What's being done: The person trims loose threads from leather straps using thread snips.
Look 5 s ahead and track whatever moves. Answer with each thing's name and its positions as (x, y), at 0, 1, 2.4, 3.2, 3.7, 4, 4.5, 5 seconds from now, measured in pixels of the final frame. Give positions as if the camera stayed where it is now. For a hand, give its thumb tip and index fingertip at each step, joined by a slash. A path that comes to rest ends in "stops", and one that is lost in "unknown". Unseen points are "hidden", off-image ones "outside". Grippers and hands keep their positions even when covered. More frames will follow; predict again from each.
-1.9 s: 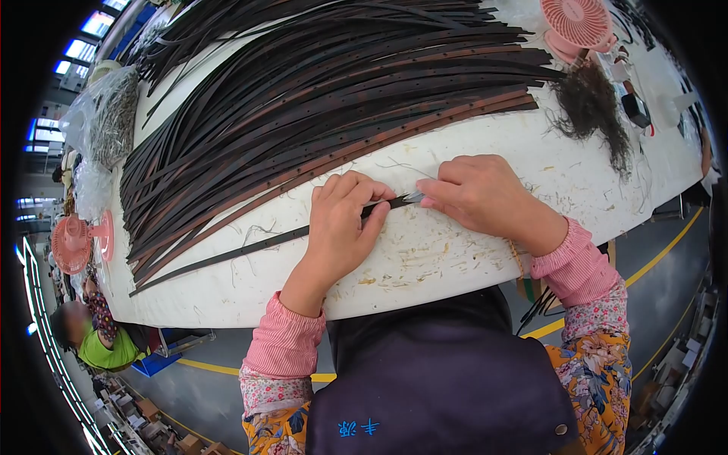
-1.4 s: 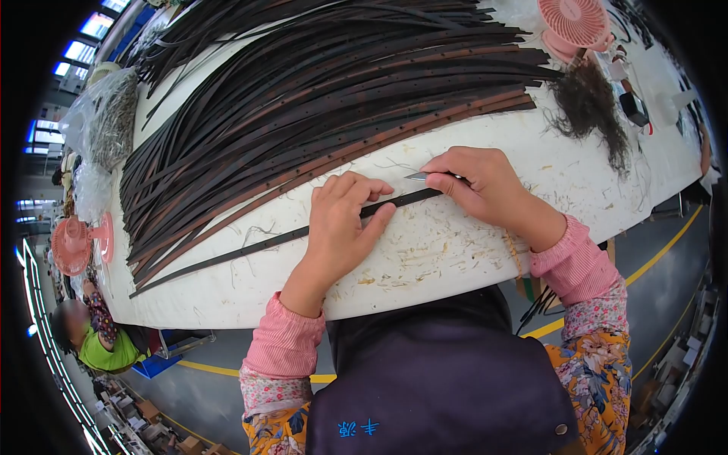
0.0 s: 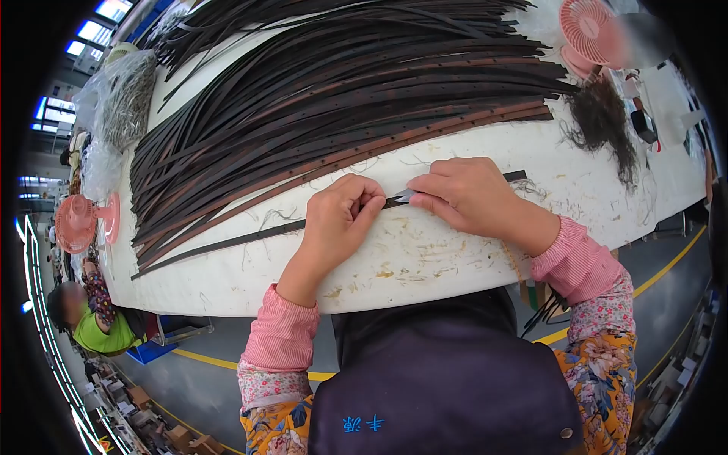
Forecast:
metal thread snips: (409, 195) (421, 191) (415, 198) (411, 196) (435, 189) (415, 197) (393, 201) (393, 202)
dark leather strap: (341, 214) (347, 210) (364, 208) (360, 209) (378, 204) stops
left hand: (380, 201)/(379, 196) (317, 173)/(312, 157) (381, 201)/(380, 197) (320, 169)/(320, 164) (386, 210)/(386, 200) (373, 194)/(370, 193) stops
right hand: (416, 203)/(423, 194) (429, 198)/(429, 187) (422, 204)/(433, 197) (419, 201)/(419, 193) (445, 196)/(443, 186) (424, 206)/(426, 193) (401, 207)/(417, 200) (401, 209)/(415, 202)

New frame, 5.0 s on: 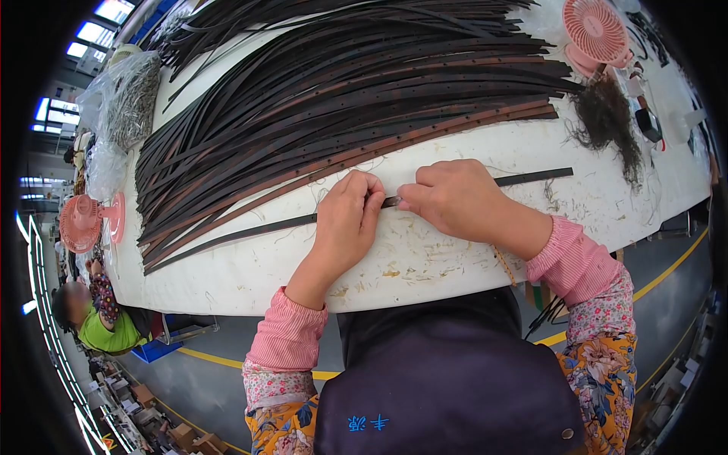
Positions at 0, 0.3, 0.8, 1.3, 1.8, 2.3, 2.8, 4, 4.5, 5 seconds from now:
metal thread snips: (399, 201) (405, 197) (446, 192) (445, 190) (438, 193) (404, 200) (402, 202) (400, 202) (403, 200) (424, 197)
dark leather strap: (384, 204) (376, 205) (403, 204) (399, 204) (398, 204) (391, 205) (391, 205) (390, 206) (387, 207) (400, 209)
left hand: (380, 192)/(376, 192) (339, 177)/(340, 171) (387, 217)/(394, 194) (338, 191)/(335, 183) (381, 203)/(386, 196) (384, 200)/(382, 198) (384, 200)/(383, 198) (382, 197)/(381, 197) (351, 181)/(351, 177) (365, 223)/(367, 204)
right hand: (407, 209)/(421, 201) (412, 201)/(420, 198) (453, 196)/(453, 189) (453, 197)/(453, 190) (445, 199)/(450, 192) (413, 207)/(418, 198) (412, 207)/(428, 200) (409, 208)/(424, 199) (411, 204)/(419, 197) (432, 201)/(436, 197)

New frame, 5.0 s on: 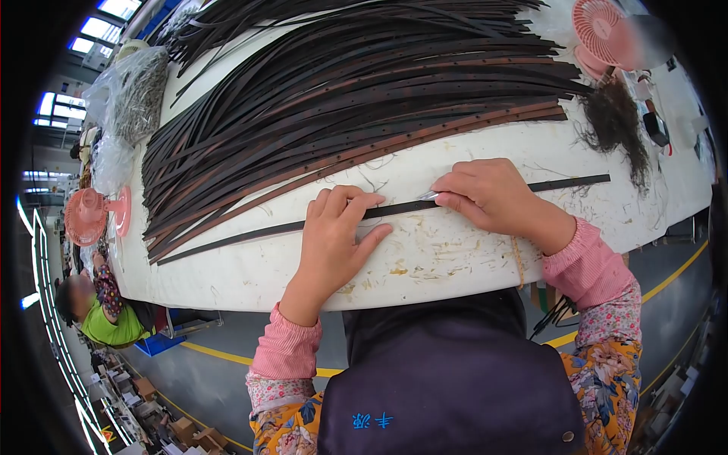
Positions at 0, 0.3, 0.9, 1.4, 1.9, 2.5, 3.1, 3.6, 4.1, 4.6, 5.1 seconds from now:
metal thread snips: (433, 196) (434, 195) (430, 196) (395, 210) (391, 211) (391, 211) (389, 210) (397, 194) (401, 193) (426, 207) (425, 221)
left hand: (374, 220)/(376, 201) (347, 206)/(343, 200) (368, 215)/(365, 209) (379, 227)/(374, 213) (370, 218)/(370, 211) (375, 222)/(374, 213) (370, 220)/(368, 215) (367, 212)/(371, 190) (341, 192)/(339, 191) (348, 229)/(347, 209) (332, 224)/(334, 213)
right hand: (442, 200)/(446, 195) (442, 200)/(446, 195) (438, 202)/(439, 193) (407, 218)/(420, 208) (401, 219)/(416, 210) (402, 219)/(417, 210) (402, 220)/(414, 211) (404, 200)/(405, 196) (405, 200)/(407, 193) (428, 211)/(423, 192) (438, 204)/(417, 190)

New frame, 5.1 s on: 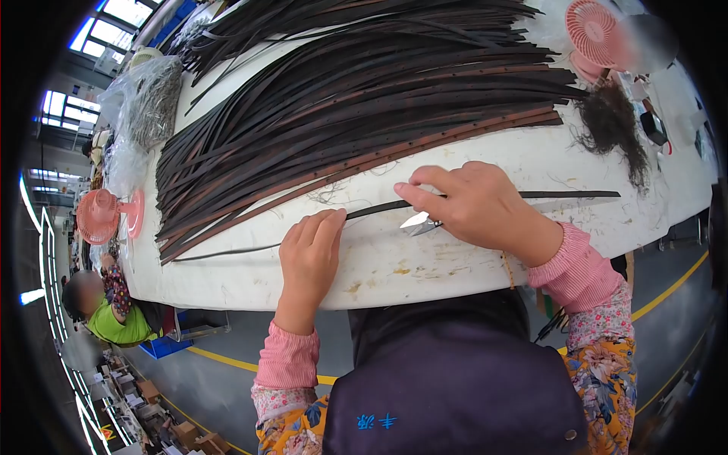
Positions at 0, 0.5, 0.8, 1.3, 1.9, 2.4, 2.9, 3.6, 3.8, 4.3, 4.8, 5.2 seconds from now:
metal thread snips: (424, 222) (586, 148) (597, 159) (564, 170) (512, 166) (529, 185) (517, 169) (581, 142) (565, 169) (583, 164) (598, 90) (494, 134)
dark leather strap: (398, 205) (414, 179) (388, 190) (392, 192) (364, 209) (362, 207) (345, 232) (351, 233) (335, 237) (347, 212) (330, 106) hidden
left hand: (339, 226)/(340, 215) (249, 228)/(256, 232) (252, 232)/(258, 237) (250, 236)/(255, 242) (250, 244)/(255, 253) (339, 216)/(340, 201) (430, 213)/(433, 207) (404, 215)/(406, 209) (412, 216)/(417, 209) (322, 222)/(323, 216) (163, 210)/(162, 206) (322, 176)/(320, 156)
right hand: (437, 206)/(417, 192) (593, 148)/(587, 136) (594, 167)/(587, 143) (564, 169)/(556, 145) (512, 170)/(508, 163) (516, 196)/(519, 192) (523, 173)/(521, 163) (571, 146)/(570, 136) (550, 167)/(544, 135) (566, 158)/(569, 160) (583, 83)/(584, 80) (494, 133)/(483, 113)

